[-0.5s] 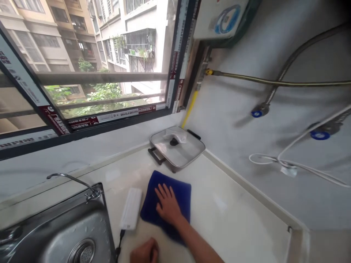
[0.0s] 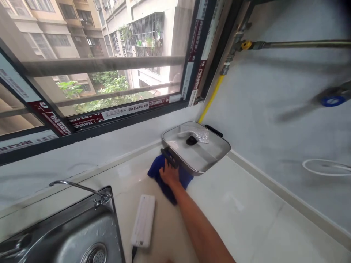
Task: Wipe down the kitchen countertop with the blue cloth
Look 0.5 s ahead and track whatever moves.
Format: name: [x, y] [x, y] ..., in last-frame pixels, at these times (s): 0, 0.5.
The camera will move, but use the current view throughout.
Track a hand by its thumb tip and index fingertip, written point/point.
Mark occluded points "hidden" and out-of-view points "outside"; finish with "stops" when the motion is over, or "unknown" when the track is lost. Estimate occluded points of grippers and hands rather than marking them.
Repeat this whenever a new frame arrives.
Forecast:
blue cloth: [170, 178] [183, 204]
right hand: [163, 168]/[167, 158] [174, 198]/[175, 183]

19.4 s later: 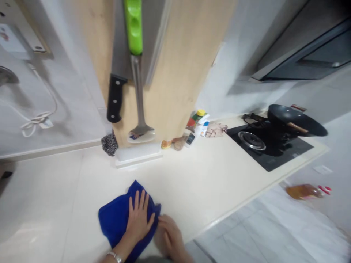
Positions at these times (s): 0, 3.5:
blue cloth: [128, 219] [205, 182]
right hand: [167, 232]/[159, 224] [194, 179]/[194, 169]

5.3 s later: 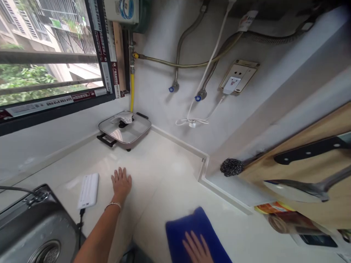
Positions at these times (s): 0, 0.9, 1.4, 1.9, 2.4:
blue cloth: [195, 239] [181, 182] [175, 158] [153, 162] [164, 196]
right hand: [192, 262]/[182, 242] [174, 179]/[176, 169] [169, 155]/[172, 149] [146, 164]/[144, 155] [156, 209]/[151, 193]

